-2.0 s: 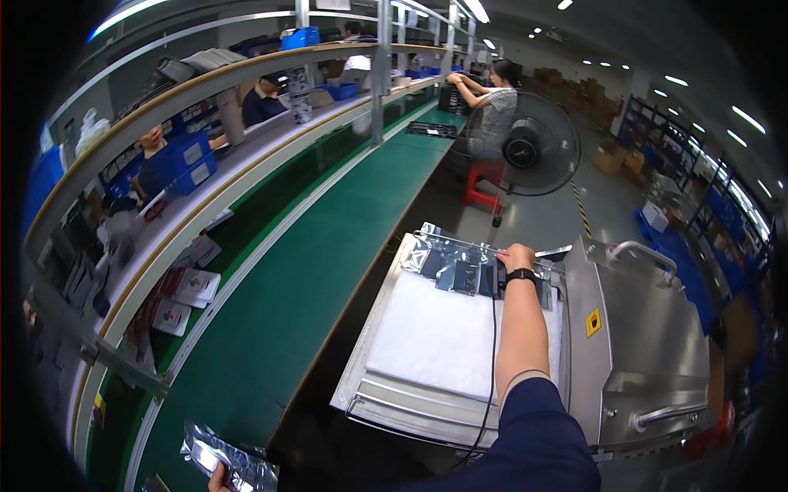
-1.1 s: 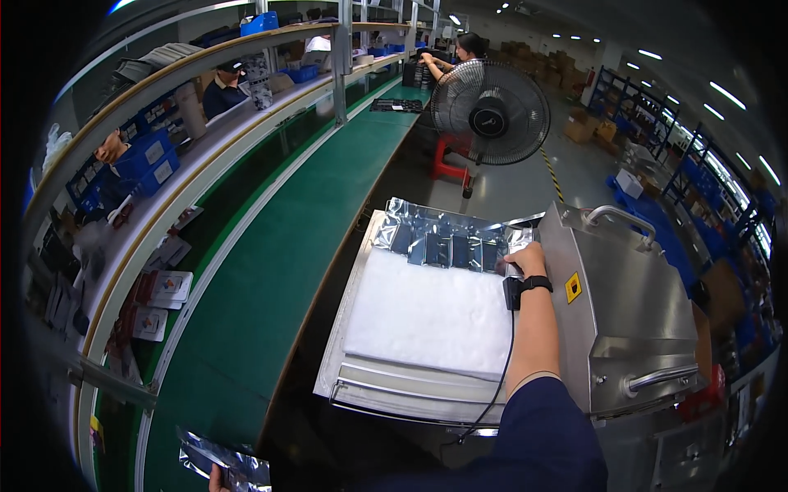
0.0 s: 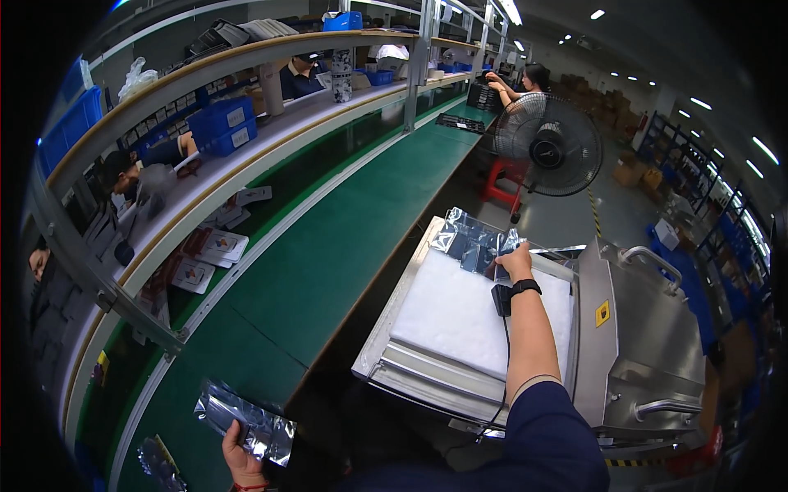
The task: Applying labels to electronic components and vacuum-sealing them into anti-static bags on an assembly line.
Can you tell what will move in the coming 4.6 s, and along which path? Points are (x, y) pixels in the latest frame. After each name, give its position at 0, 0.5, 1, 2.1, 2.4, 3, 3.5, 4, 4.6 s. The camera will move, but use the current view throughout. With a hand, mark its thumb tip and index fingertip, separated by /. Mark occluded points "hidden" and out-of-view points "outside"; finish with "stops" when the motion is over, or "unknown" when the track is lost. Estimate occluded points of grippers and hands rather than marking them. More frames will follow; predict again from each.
bunch of sealed silver anti-static bags: hidden (255, 419) (261, 412) (332, 446) (281, 483) (197, 447) (123, 383) hidden hidden
overlapping set of sealed anti-static bags: (477, 244) (472, 231) (468, 221) (321, 465) (294, 478) (216, 433) (135, 378) hidden hidden
right hand: (498, 262)/(522, 247) (483, 248)/(492, 250) (470, 226)/(470, 223) (294, 455)/(283, 459) (260, 470)/(230, 474) (206, 412)/(187, 401) (265, 377)/(255, 359) stops

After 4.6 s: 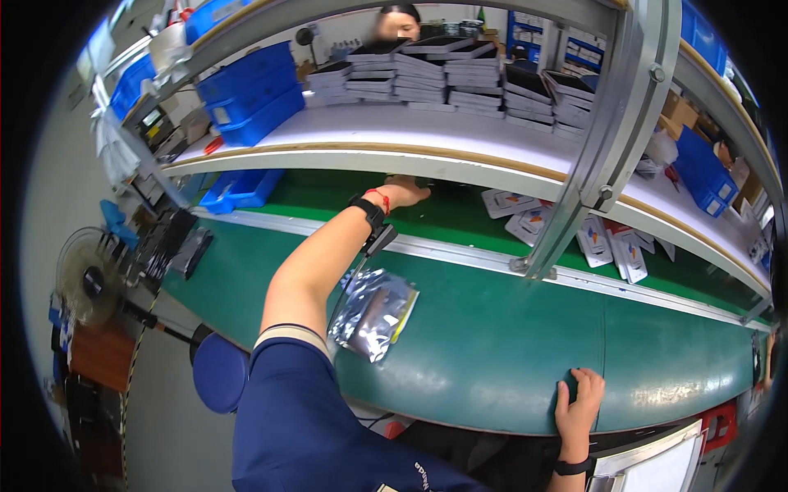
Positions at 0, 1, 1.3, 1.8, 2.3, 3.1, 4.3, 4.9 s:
stack of anti-static bags with components: (373, 315) (376, 311) (406, 322) (465, 373) (464, 378) (585, 491) (629, 443) (636, 448)
anti-static bag with black component: hidden hidden hidden hidden hidden hidden (649, 482) (667, 488)
left hand: (426, 193)/(413, 178) (378, 328)/(351, 304) (400, 341)/(385, 315) (450, 361)/(451, 346) (444, 348)/(450, 340) outside/(576, 484) (597, 470)/(600, 462) (605, 471)/(618, 455)
right hand: (562, 387)/(575, 374) (395, 340)/(411, 320) (424, 346)/(449, 314) (490, 363)/(489, 347) (498, 359)/(493, 347) (597, 445)/(595, 433) (668, 474)/(667, 468) (682, 483)/(681, 477)

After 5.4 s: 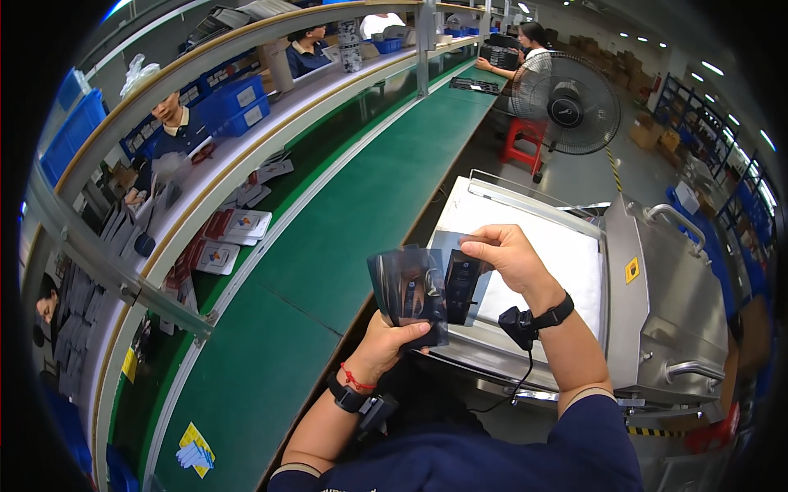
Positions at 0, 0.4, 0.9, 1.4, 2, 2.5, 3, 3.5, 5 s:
stack of anti-static bags with components: (409, 293) (428, 276) (445, 279) (451, 278) (452, 279) (437, 269) (428, 265) (423, 267) (436, 274)
anti-static bag with black component: (459, 278) (487, 237) (475, 210) (480, 212) (479, 206) stops
anti-static bag with black component: hidden hidden hidden hidden hidden (481, 272) (486, 281) (488, 267) (516, 225)
left hand: (430, 327)/(428, 303) (449, 300)/(451, 283) (460, 301)/(464, 292) (464, 301)/(468, 291) (469, 300)/(471, 291) (468, 297)/(468, 288) (460, 298)/(454, 281) (459, 292)/(448, 269) (460, 299)/(456, 274)
right hand: (465, 245)/(461, 244) (502, 215)/(498, 213) (487, 195)/(490, 194) (497, 203)/(506, 191) (480, 211)/(486, 209) (490, 249)/(487, 243) (499, 254)/(491, 251) (511, 234)/(503, 230) (520, 212)/(520, 204)

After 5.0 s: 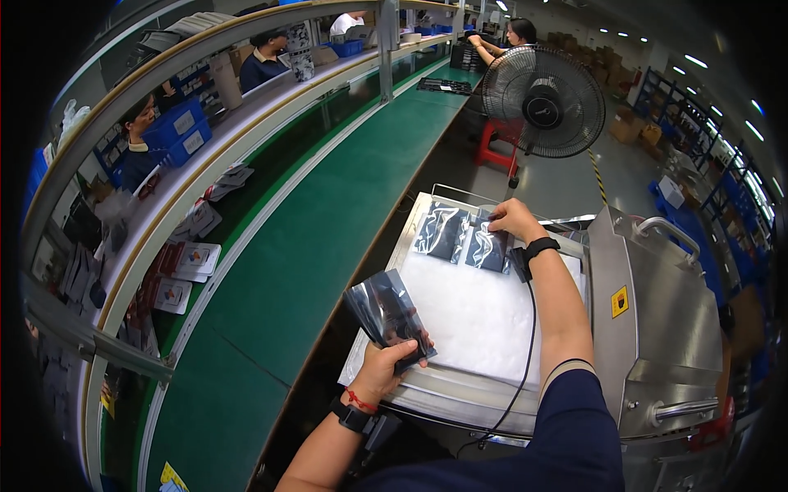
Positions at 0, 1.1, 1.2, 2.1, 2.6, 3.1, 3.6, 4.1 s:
stack of anti-static bags with components: (389, 316) (371, 304) (372, 304) (403, 318) (396, 327) (395, 325) (378, 319) (373, 360)
anti-static bag with black component: hidden (425, 308) (426, 310) (502, 281) (525, 260) stops
left hand: (416, 345)/(413, 313) (410, 328)/(409, 318) (408, 328)/(406, 319) (432, 348)/(432, 338) (422, 357)/(422, 336) (420, 355)/(419, 330) (404, 335)/(410, 321) (318, 371)/(369, 343)
right hand: (492, 229)/(492, 220) (441, 300)/(434, 285) (442, 298)/(435, 283) (522, 261)/(518, 256) (531, 233)/(527, 234) (517, 234)/(512, 237) (429, 294)/(426, 287) (404, 355)/(392, 330)

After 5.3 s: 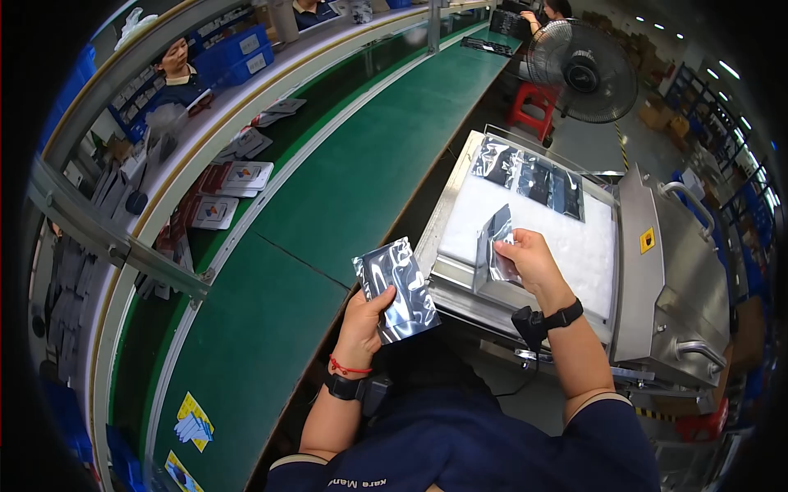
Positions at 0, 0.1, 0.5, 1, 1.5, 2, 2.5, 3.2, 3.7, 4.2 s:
stack of anti-static bags with components: (396, 290) (393, 290) (397, 289) (409, 285) (425, 274) (521, 271) (530, 264) (537, 264) stops
left hand: (393, 288)/(396, 277) (390, 289)/(392, 277) (395, 293)/(396, 274) (406, 291)/(407, 273) (428, 281)/(425, 264) (498, 281)/(491, 256) (491, 311)/(493, 281) (480, 314)/(490, 284) (478, 331)/(493, 289) (475, 307)/(487, 292)
right hand: (496, 247)/(496, 248) (492, 238)/(492, 239) (491, 252)/(495, 255) (492, 252)/(499, 256) (503, 257)/(517, 257) (533, 275)/(532, 280) (539, 268)/(537, 270) (509, 315)/(524, 286) (502, 348)/(520, 300) (525, 324)/(519, 302)

